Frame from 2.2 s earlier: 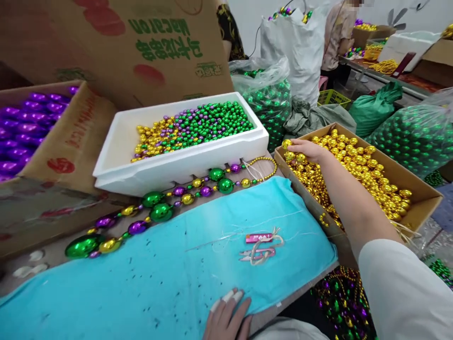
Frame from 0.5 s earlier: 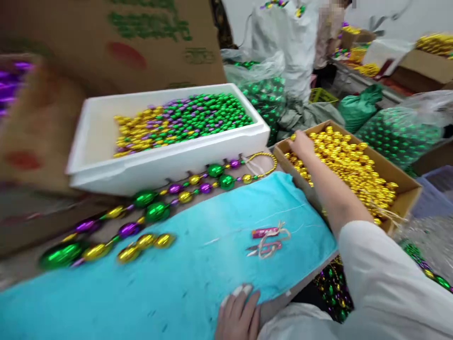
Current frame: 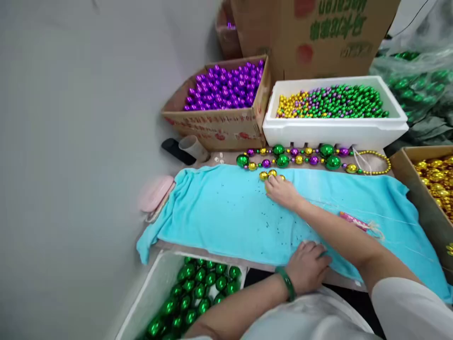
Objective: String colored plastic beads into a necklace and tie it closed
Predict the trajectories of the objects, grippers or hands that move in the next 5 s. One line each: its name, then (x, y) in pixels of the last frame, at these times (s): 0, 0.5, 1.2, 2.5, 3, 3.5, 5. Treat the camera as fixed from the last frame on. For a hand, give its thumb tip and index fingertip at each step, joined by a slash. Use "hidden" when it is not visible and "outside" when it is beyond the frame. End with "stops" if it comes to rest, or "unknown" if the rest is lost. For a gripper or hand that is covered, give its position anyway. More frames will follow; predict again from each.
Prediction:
pair of large gold beads: (269, 184) (261, 197) stops
handful of large purple beads: hidden hidden hidden hidden hidden (245, 110) (258, 192)
left hand: (329, 270)/(329, 262) (268, 179)/(274, 172) (254, 115)/(257, 105) (231, 85)/(231, 86) unknown

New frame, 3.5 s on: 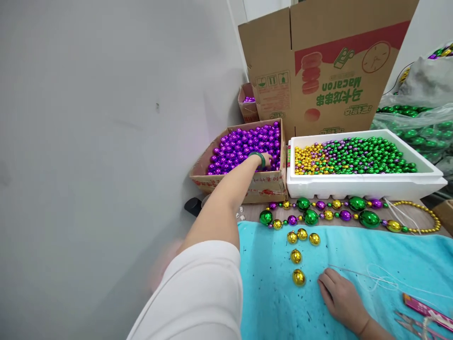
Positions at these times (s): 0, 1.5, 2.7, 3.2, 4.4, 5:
handful of large purple beads: (270, 162) (288, 254) stops
handful of large purple beads: hidden hidden (284, 208) (310, 245) hidden hidden
left hand: (281, 158)/(281, 154) (260, 177)/(256, 182) (284, 216)/(289, 201) (308, 243)/(309, 240) outside outside

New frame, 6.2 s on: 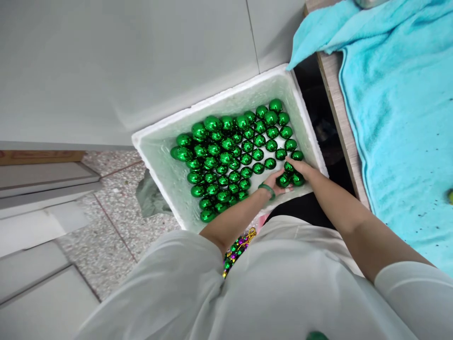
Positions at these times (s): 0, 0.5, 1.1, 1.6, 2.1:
handful of large green beads: (290, 176) (294, 156) outside outside outside
left hand: (285, 168)/(289, 170) (303, 165)/(290, 138) outside outside outside

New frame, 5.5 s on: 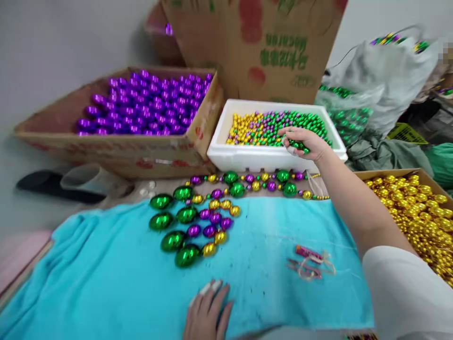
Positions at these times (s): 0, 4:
handful of small green beads: (297, 145) (258, 215)
right hand: (283, 137)/(278, 139) (236, 121)/(232, 118)

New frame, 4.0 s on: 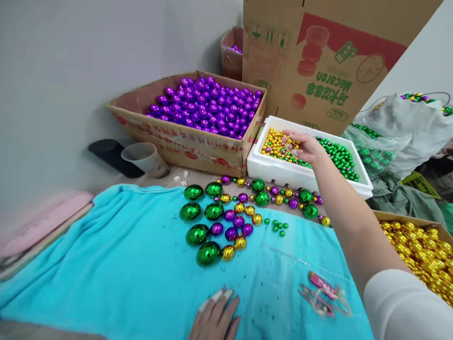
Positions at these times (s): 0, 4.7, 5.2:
handful of small gold beads: (292, 144) (261, 231) (261, 231)
right hand: (289, 137)/(284, 134) (326, 162)/(329, 165) (331, 161)/(334, 160)

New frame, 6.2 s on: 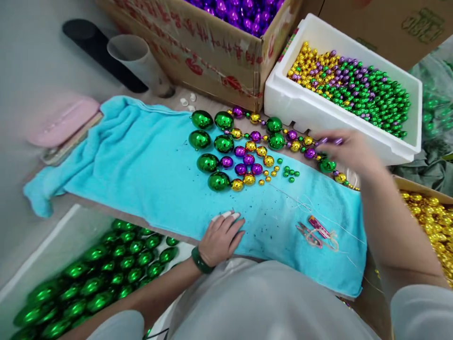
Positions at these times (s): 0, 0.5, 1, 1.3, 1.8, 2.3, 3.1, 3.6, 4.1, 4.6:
handful of small purple beads: (330, 143) (280, 180) (284, 189) (284, 189) (284, 189) (284, 189) (284, 189) (284, 189) (284, 189) hidden
long needle with thread: (289, 196) (289, 196) (289, 196) (289, 196) (289, 196) (289, 196) (323, 206) (377, 189) (423, 174) outside
left hand: (240, 234)/(243, 223) (242, 236)/(244, 224) (230, 267)/(237, 262) (214, 260)/(219, 248) (176, 321)/(174, 327) (208, 284)/(212, 280) (269, 239)/(268, 236) (342, 238)/(336, 221) (356, 251)/(347, 234) (299, 196)/(303, 191)
right hand: (318, 146)/(315, 139) (279, 183)/(280, 170) (280, 235)/(275, 232) (287, 294)/(281, 286) (290, 325)/(282, 325) (318, 241)/(312, 233) (323, 212)/(318, 207) (357, 230)/(352, 223) (388, 239)/(383, 233) outside

